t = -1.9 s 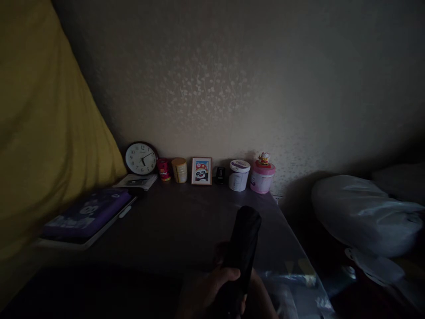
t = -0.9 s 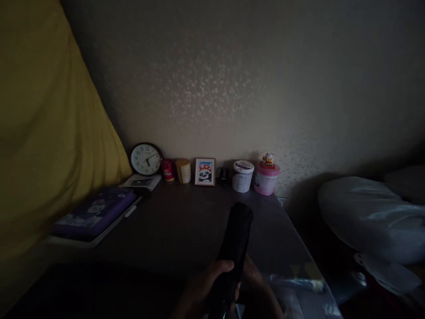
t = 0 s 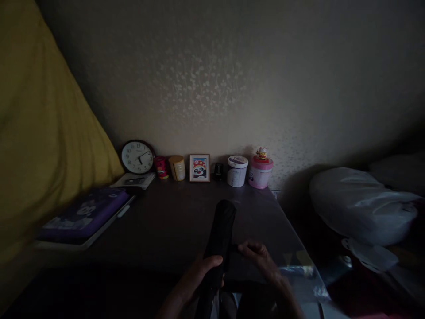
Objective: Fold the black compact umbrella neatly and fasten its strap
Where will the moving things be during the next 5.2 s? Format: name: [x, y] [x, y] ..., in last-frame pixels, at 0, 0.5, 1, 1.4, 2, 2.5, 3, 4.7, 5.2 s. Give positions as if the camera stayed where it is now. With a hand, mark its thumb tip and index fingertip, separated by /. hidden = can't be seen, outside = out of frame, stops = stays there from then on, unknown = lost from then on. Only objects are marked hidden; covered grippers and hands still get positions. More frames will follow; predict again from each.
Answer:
black compact umbrella: [218, 250] [220, 249] [219, 248] [215, 248] [213, 247] [217, 250] [220, 253] [229, 247] [229, 252]
left hand: [219, 254]/[222, 266] [221, 255]/[225, 261] [221, 252]/[225, 260] [216, 248]/[222, 263] [215, 244]/[222, 263] [222, 249]/[225, 257] [224, 256]/[225, 249] unknown
right hand: [240, 246]/[243, 256] [236, 243]/[241, 251] [237, 246]/[239, 242] [237, 247]/[236, 243] [244, 247]/[243, 244] [236, 245]/[233, 244] [229, 244]/[226, 244] [231, 219]/[240, 217] unknown

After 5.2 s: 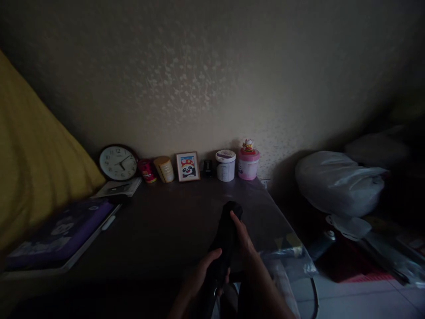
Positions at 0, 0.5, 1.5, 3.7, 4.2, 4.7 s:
black compact umbrella: [222, 247] [227, 242] [220, 238] [219, 236] [218, 233] [214, 232]
left hand: [219, 247]/[230, 269] [230, 265]/[213, 235] [218, 248]/[214, 237] [210, 262]/[204, 237] [200, 264]/[196, 236] [198, 254]/[190, 232]

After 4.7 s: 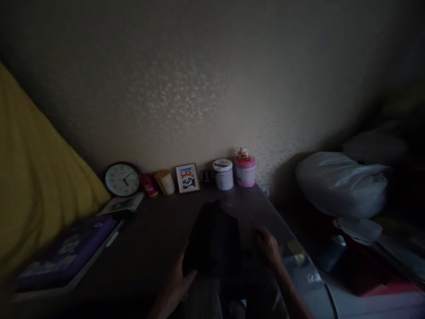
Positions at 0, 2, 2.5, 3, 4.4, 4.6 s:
black compact umbrella: [212, 243] [220, 228] [220, 236] [228, 239] [234, 247] [236, 247]
left hand: [196, 266]/[188, 243] [210, 254]/[209, 271] [220, 258]/[219, 279] [225, 271]/[221, 264] [222, 262]/[223, 255] [223, 261]/[223, 254]

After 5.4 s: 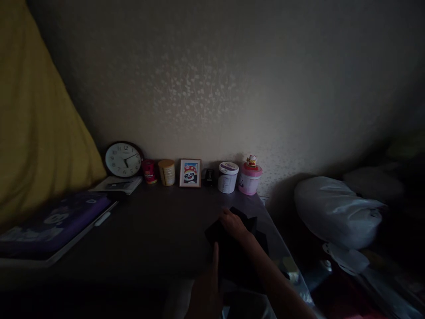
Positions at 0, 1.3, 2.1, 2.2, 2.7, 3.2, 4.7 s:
left hand: [224, 280]/[218, 265] [222, 284]/[219, 247] [219, 286]/[219, 249] [220, 284]/[218, 250] [222, 278]/[217, 249] [222, 277]/[217, 249] [223, 276]/[225, 256]
right hand: [222, 218]/[220, 219] [227, 238]/[223, 232] [240, 216]/[239, 212] [251, 215]/[250, 209] [260, 252]/[263, 244] [241, 239]/[240, 228] [217, 242]/[212, 236]

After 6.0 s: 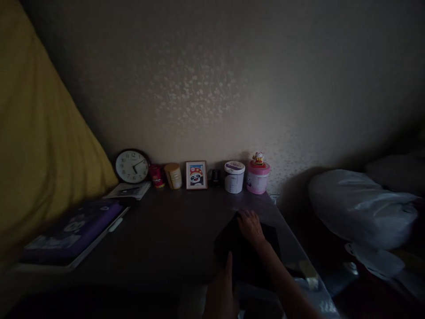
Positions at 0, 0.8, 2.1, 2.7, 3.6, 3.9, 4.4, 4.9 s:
right hand: [238, 219]/[235, 215] [276, 250]/[277, 242] [229, 230]/[233, 220] [229, 227]/[232, 217] [238, 238]/[233, 235] [238, 232]/[232, 226] [240, 222]/[237, 216] [221, 239]/[220, 248]

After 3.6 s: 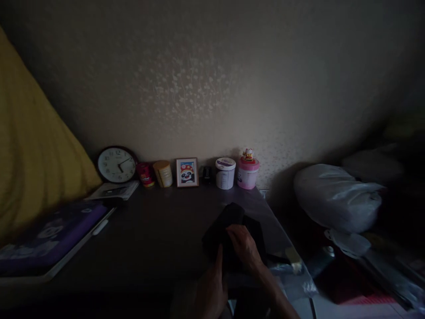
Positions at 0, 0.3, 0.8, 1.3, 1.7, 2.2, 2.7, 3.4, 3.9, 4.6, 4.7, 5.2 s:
right hand: [230, 232]/[225, 229] [229, 227]/[224, 221] [232, 216]/[229, 211] [213, 233]/[212, 242] [250, 230]/[247, 225] [264, 239]/[263, 235] [256, 233]/[254, 229] [224, 219]/[228, 211] [221, 219]/[225, 211] [226, 224]/[223, 219] [229, 228]/[225, 225] [232, 211]/[228, 206]

